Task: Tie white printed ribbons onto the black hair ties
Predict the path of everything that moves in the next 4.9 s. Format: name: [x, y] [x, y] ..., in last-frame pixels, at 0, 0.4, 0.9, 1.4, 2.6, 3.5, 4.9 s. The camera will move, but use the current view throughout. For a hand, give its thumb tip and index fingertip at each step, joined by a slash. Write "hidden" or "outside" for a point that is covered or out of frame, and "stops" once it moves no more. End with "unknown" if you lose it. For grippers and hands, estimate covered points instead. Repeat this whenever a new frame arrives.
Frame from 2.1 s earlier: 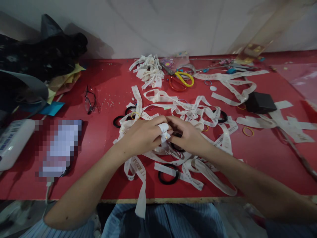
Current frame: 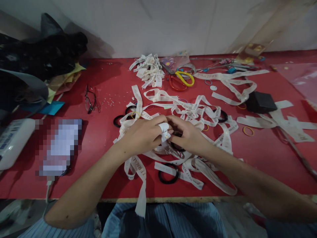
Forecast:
white printed ribbon bow with thin pink band: [165, 131] [165, 131] [165, 131] [165, 131] [165, 130] [161, 124] [155, 118]
left hand: [168, 132]/[165, 132] [168, 133]/[165, 133] [167, 133]/[165, 133] [168, 133]/[164, 133] [168, 132]/[165, 133] [169, 124]/[180, 111] [164, 108]/[170, 111]
right hand: [167, 136]/[165, 128] [167, 136]/[164, 127] [167, 136]/[163, 127] [167, 136]/[163, 127] [167, 136]/[163, 126] [166, 132]/[164, 115] [166, 130]/[166, 131]

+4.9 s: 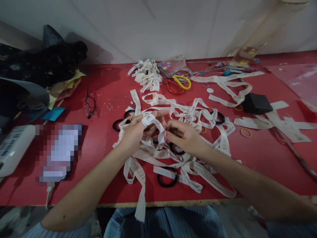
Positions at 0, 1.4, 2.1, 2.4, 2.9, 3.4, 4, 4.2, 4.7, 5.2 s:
white printed ribbon bow with thin pink band: [153, 122] [144, 117] [149, 121] [149, 120] [151, 120] [152, 121] stops
left hand: [161, 112]/[167, 115] [150, 107]/[156, 109] [155, 115]/[161, 115] [156, 113]/[161, 116] [154, 113]/[162, 107] [156, 116]/[164, 111] [157, 116]/[164, 114] [158, 116]/[164, 112] [160, 114]/[163, 113] [160, 116]/[167, 120]
right hand: [164, 133]/[164, 135] [167, 124]/[163, 120] [167, 123]/[164, 118] [167, 124]/[167, 120] [169, 123]/[166, 117] [168, 126]/[165, 118] [173, 131]/[172, 123] [167, 134]/[166, 129] [163, 128]/[165, 122] [161, 132]/[165, 134]

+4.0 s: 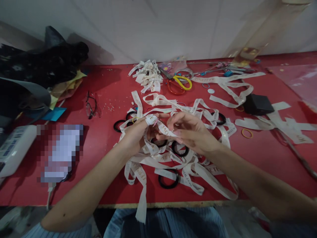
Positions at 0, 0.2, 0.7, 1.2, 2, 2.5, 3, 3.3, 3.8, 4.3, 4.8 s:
left hand: [158, 117]/[165, 115] [159, 116]/[165, 113] [161, 115]/[164, 114] [161, 117]/[168, 120] [163, 118]/[171, 121] [168, 121]/[174, 123] [166, 120]/[171, 122] [164, 119]/[168, 122] [162, 118]/[164, 119] [161, 116]/[163, 118] [162, 118]/[162, 122]
right hand: [174, 132]/[174, 124] [168, 135]/[167, 130] [164, 129]/[166, 123] [162, 132]/[166, 135] [163, 135]/[170, 140] [161, 137]/[161, 141] [161, 137]/[159, 139] [164, 133]/[161, 135] [165, 132]/[159, 128] [164, 131]/[158, 119] [163, 133]/[158, 119]

